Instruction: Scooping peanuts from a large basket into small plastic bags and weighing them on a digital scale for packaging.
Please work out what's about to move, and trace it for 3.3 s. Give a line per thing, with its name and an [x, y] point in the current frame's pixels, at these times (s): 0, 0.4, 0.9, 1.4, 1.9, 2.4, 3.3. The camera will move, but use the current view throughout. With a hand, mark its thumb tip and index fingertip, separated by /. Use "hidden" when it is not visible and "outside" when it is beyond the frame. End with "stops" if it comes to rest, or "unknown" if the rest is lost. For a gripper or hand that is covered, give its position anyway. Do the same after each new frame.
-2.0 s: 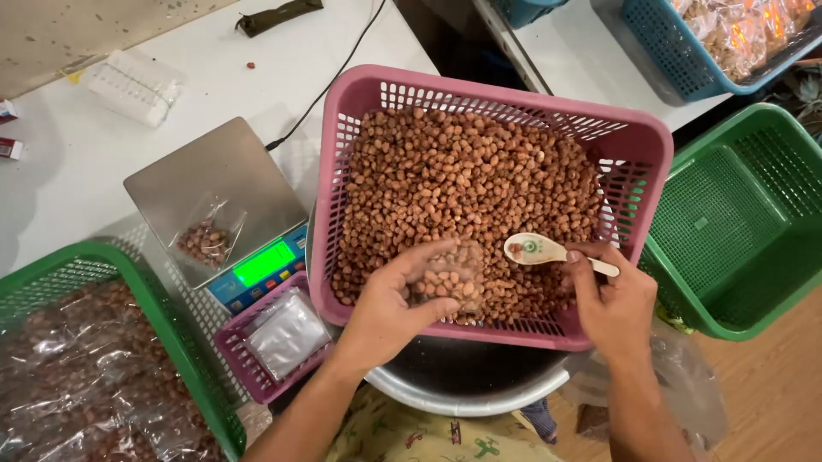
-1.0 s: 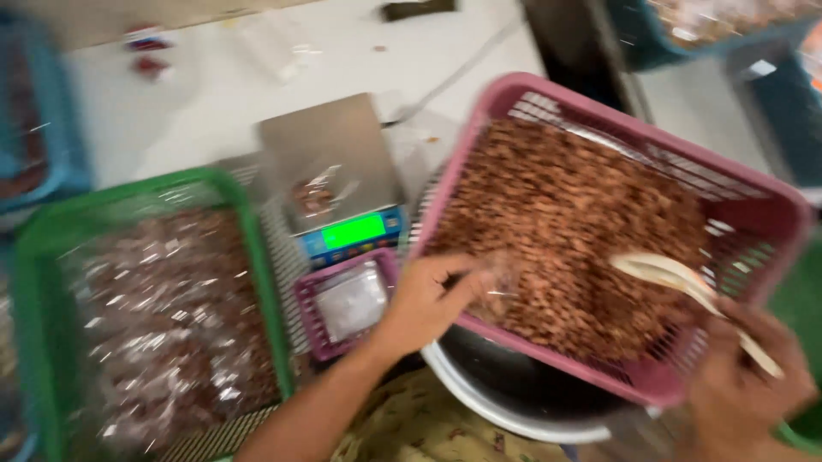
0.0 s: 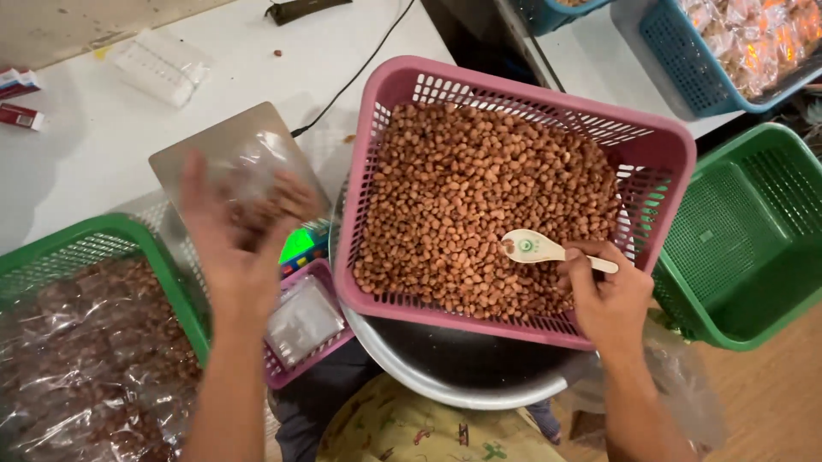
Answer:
cream plastic spoon: [550, 252] [567, 249] [554, 246] [611, 236] [577, 241] [556, 254] [546, 235]
small clear bag of peanuts: [220, 204] [223, 225] [223, 225] [223, 225] [223, 225] [369, 239] [465, 269]
small clear bag of peanuts: [267, 199] [456, 262] [489, 273] [300, 234] [190, 166] [226, 221] [226, 221]
left hand: [297, 222]/[205, 161] [461, 297]/[451, 218] [494, 297]/[489, 236] [303, 230]/[306, 239] [210, 181]/[194, 147] [388, 268]/[343, 192] [472, 293]/[472, 235]
right hand: [574, 252]/[568, 250] [590, 252]/[578, 249] [570, 271]/[567, 265] [647, 256]/[642, 246] [606, 244]/[608, 237] [579, 255]/[576, 249] [578, 252]/[572, 243]

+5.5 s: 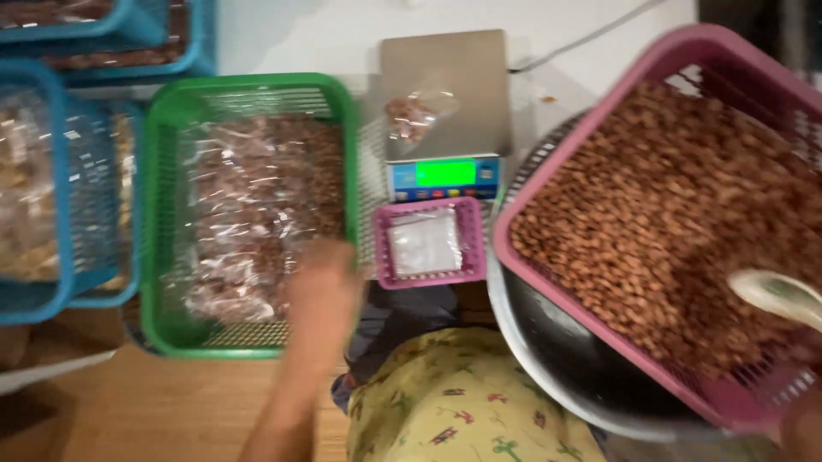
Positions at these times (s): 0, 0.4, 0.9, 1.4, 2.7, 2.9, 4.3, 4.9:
cream plastic spoon: [786, 298] [745, 344] [740, 307] [774, 329] outside [796, 314] [762, 306] [709, 310]
small clear bag of peanuts: hidden hidden [489, 229] [672, 276] [520, 206] [429, 93] [418, 125] [418, 125]
left hand: [354, 275]/[347, 271] [440, 261]/[424, 254] [477, 254]/[485, 229] [658, 263]/[652, 256] [519, 201]/[531, 221] [444, 83]/[434, 109] [348, 249]/[339, 236] [460, 261]/[430, 268]
right hand: [805, 339]/[801, 338] [767, 350]/[771, 347] [753, 304]/[736, 299] outside/[803, 329] outside outside [773, 357]/[781, 317] [719, 308]/[711, 305]

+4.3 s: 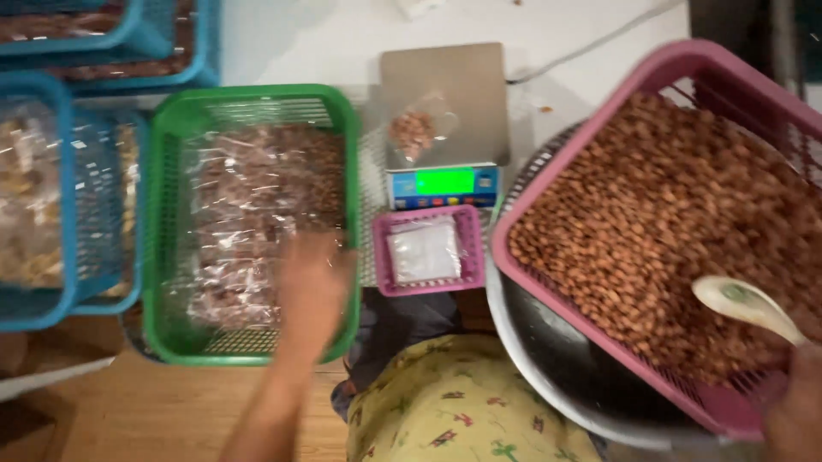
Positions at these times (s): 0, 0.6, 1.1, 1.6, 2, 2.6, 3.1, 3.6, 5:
cream plastic spoon: [760, 312] [708, 315] [740, 317] [772, 331] [762, 303] [778, 306] [753, 300] [764, 272] [701, 310]
small clear bag of peanuts: [417, 128] [417, 128] [417, 128] [417, 128] [417, 128] [417, 128] [417, 128] [417, 128] [639, 285]
small clear bag of peanuts: hidden [433, 246] [555, 256] [633, 279] [675, 297] [662, 294] [644, 302] [601, 265] [434, 121]
left hand: [349, 255]/[340, 242] [460, 267]/[430, 274] [561, 260]/[574, 249] [651, 263]/[649, 260] [690, 320]/[705, 279] [677, 322]/[666, 296] [662, 323]/[666, 283] [626, 287]/[640, 246] [652, 307]/[676, 241]
right hand: [772, 363]/[779, 322] [717, 314]/[710, 310] [778, 328]/[757, 322] [818, 336]/[796, 329] [781, 321]/[760, 317] [820, 318]/[802, 308] [798, 308]/[781, 300] [779, 299]/[772, 285] [705, 350]/[697, 316]

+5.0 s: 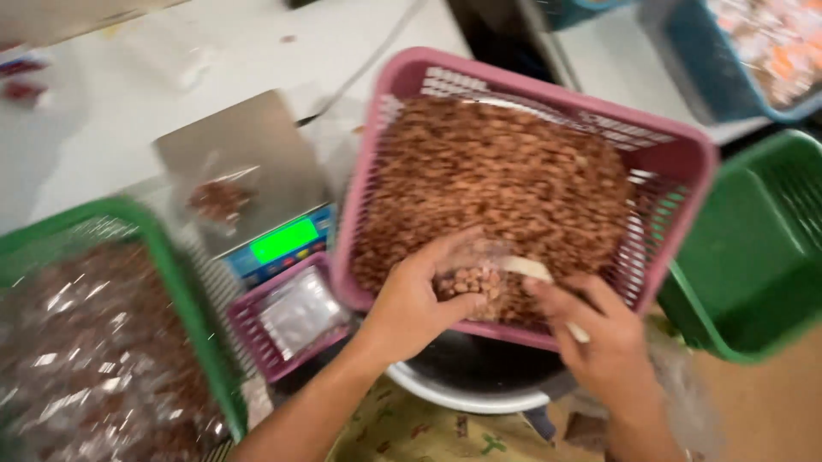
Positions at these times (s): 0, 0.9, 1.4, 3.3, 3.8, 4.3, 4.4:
cream plastic spoon: [537, 273] [538, 283] [546, 273] hidden [580, 268] [549, 241] [551, 244]
small clear bag of peanuts: [473, 280] [507, 300] [513, 297] [218, 199] stops
small clear bag of peanuts: hidden hidden hidden hidden [305, 295] [337, 278] [371, 267]
left hand: [487, 298]/[485, 228] [510, 281]/[525, 275] [519, 279]/[529, 259] [234, 371]/[200, 367] [310, 331]/[296, 326] [332, 298]/[323, 282] [367, 294]/[372, 281]
right hand: [554, 306]/[534, 281] [543, 308]/[526, 283] [543, 291]/[546, 252] unknown

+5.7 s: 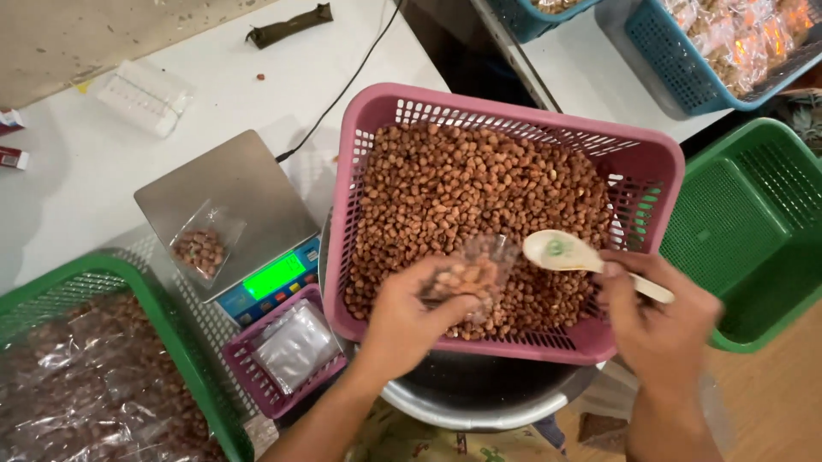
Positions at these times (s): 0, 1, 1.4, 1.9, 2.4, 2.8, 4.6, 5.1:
cream plastic spoon: [584, 258] [560, 262] [594, 240] [591, 250] [589, 239] [600, 242] hidden [572, 257]
small clear bag of peanuts: [203, 245] [203, 245] [203, 245] [203, 245] [203, 245] [149, 210] outside hidden
small clear bag of peanuts: [471, 277] [471, 295] [480, 288] [467, 288] [220, 219] [212, 247] stops
left hand: [478, 307]/[475, 276] [475, 318]/[482, 277] [477, 312]/[483, 256] [472, 305]/[472, 266] [217, 196]/[233, 220] [181, 196]/[172, 183] outside [310, 338]/[287, 342]
right hand: [616, 264]/[608, 253] [581, 263]/[576, 258] [624, 255]/[620, 241] [625, 267]/[619, 263] [625, 251]/[618, 239] [634, 254]/[628, 240] unknown

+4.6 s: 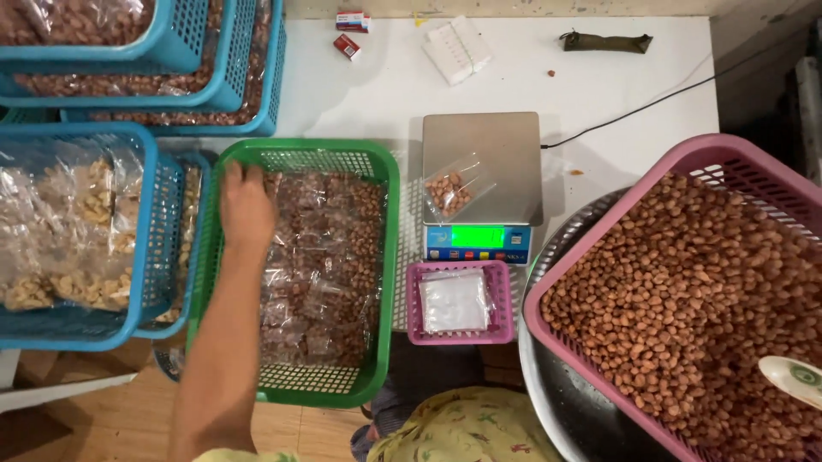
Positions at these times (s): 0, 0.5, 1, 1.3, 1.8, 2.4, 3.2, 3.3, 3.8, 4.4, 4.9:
cream plastic spoon: hidden [813, 402] [765, 385] [767, 379] outside outside [754, 374] [761, 372] [805, 391] outside [812, 399]
small clear bag of peanuts: hidden hidden [476, 298] [546, 302] [699, 351] [749, 368] [649, 316] [646, 323] [692, 368] [678, 357] [476, 165]
left hand: [268, 179]/[260, 178] [462, 303]/[442, 294] [477, 321]/[447, 320] [547, 316]/[549, 309] [694, 337]/[687, 327] [738, 400]/[753, 369] [658, 352]/[658, 314] [648, 357]/[654, 328] [684, 391]/[716, 348] [682, 364]/[693, 343] [480, 158]/[465, 168]

